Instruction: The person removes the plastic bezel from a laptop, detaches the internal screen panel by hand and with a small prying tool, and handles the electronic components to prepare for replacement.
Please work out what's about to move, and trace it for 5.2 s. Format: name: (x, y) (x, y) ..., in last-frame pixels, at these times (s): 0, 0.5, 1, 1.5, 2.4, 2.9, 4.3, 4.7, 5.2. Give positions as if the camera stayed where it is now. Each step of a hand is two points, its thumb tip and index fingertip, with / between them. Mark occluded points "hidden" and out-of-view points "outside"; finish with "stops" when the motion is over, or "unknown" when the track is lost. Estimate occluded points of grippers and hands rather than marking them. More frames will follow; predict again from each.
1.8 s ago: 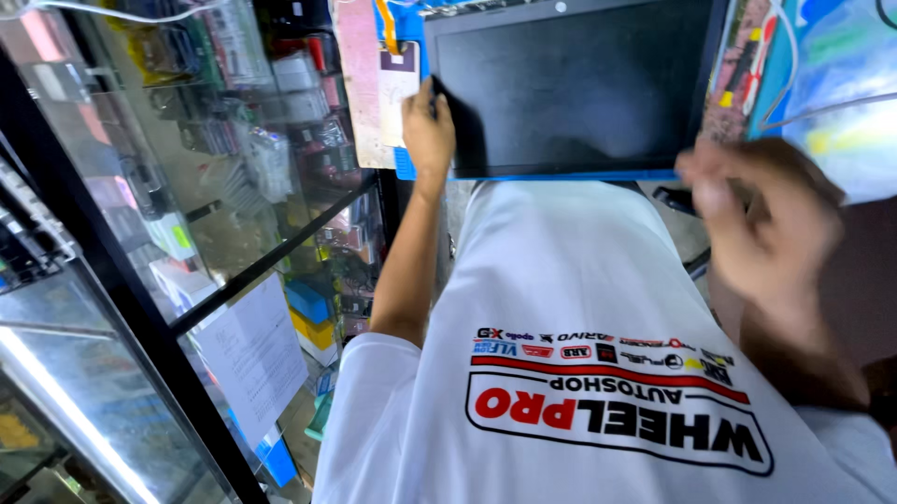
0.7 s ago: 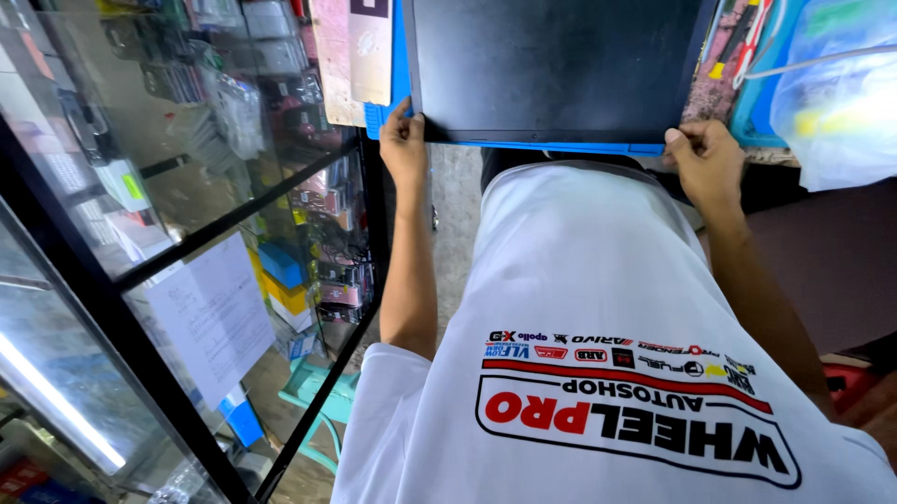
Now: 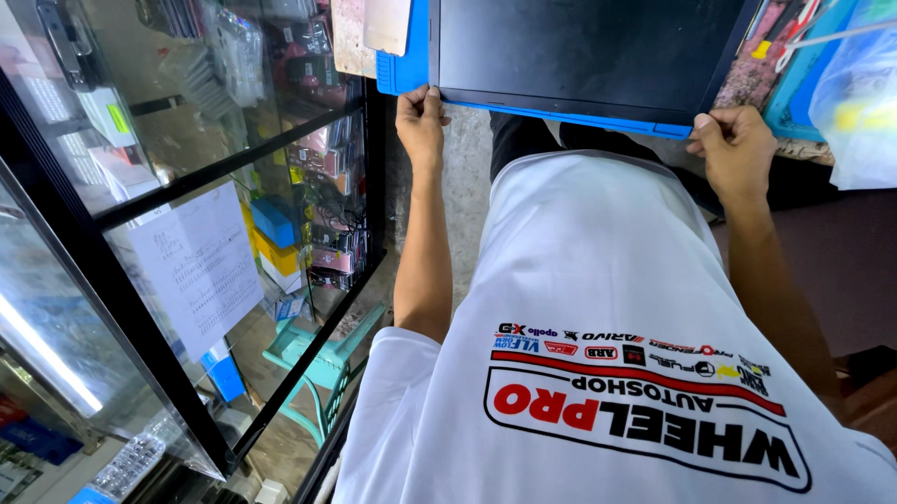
black plastic laptop screen bezel: (586, 31) (602, 2) (601, 12) (598, 2) (599, 4) (601, 5) stops
left hand: (433, 88)/(432, 90) (425, 67)/(416, 53) (436, 33)/(431, 11) (434, 20)/(434, 3) outside outside outside outside outside
right hand: (701, 116)/(709, 118) (768, 92)/(769, 78) (781, 78)/(805, 59) (781, 70)/(800, 57) (776, 81)/(798, 58) (773, 81)/(793, 57) (785, 66)/(796, 45) (712, 67)/(738, 44) (729, 73)/(738, 55)

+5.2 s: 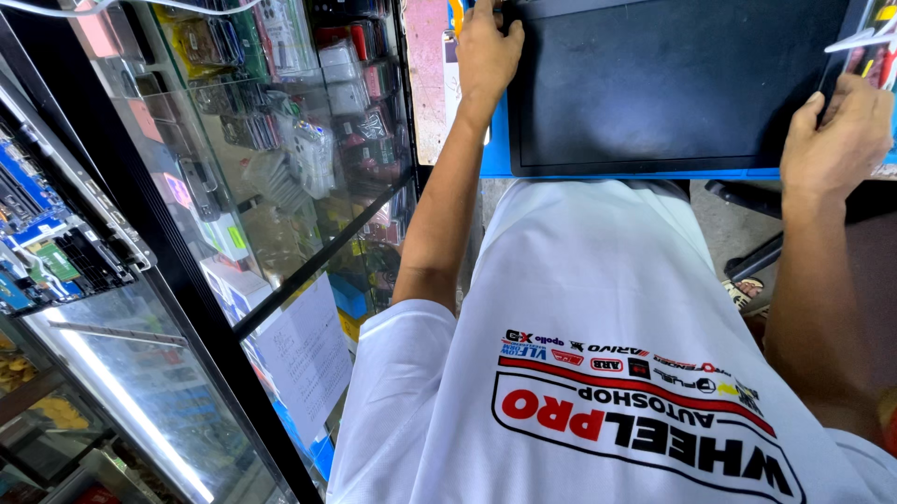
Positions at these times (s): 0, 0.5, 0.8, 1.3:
right hand: (821, 118)/(830, 102) (813, 107)/(835, 78) (830, 102)/(858, 66) (794, 125)/(825, 92)

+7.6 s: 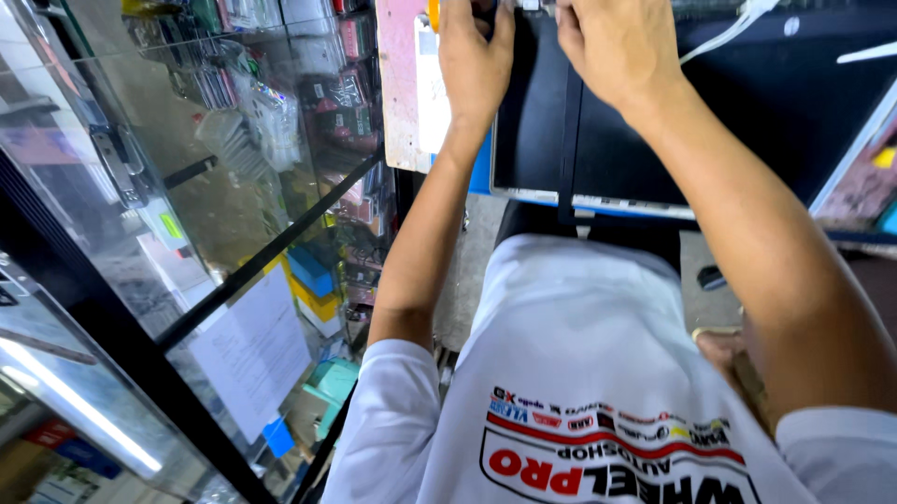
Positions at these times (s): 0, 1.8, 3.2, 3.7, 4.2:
left hand: (504, 3)/(486, 2) (514, 34)/(511, 4) unknown

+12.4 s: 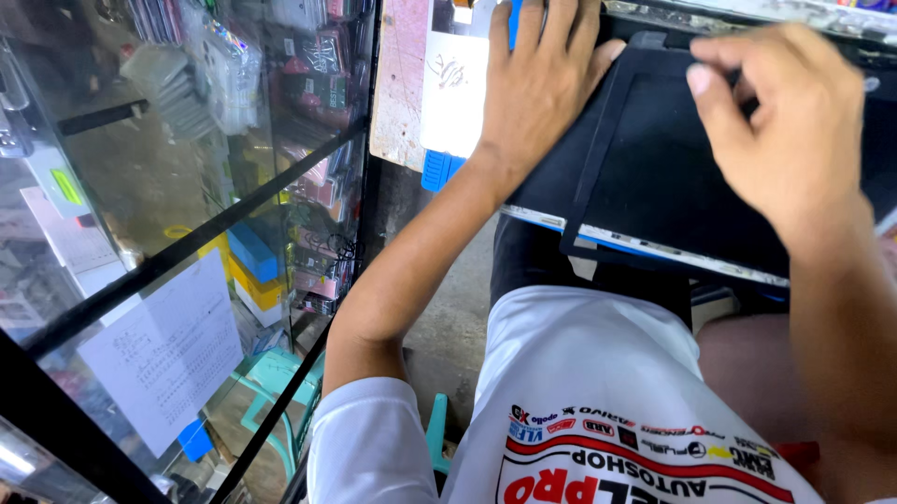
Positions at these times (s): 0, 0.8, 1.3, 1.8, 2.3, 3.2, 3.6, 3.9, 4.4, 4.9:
black plastic laptop screen bezel: (771, 179) (763, 197) (789, 218) (778, 213) (710, 173) (701, 163) (698, 170) (699, 170) (702, 179) (703, 178)
left hand: (619, 41)/outside (579, 132)/(560, 107) (586, 130)/(566, 112) (580, 128)/(551, 103) (509, 96)/(483, 73) (506, 91)/(483, 71) (511, 86)/(488, 66) (510, 85)/(488, 62) (507, 81)/(487, 55) (512, 74)/(495, 41)
right hand: (715, 87)/(705, 65) (829, 250)/outside (867, 239)/outside outside (812, 228)/(863, 209) (814, 219)/(851, 200) (811, 228)/(852, 208) (807, 228)/(848, 210) (811, 241)/(853, 226) (805, 242)/(851, 226)

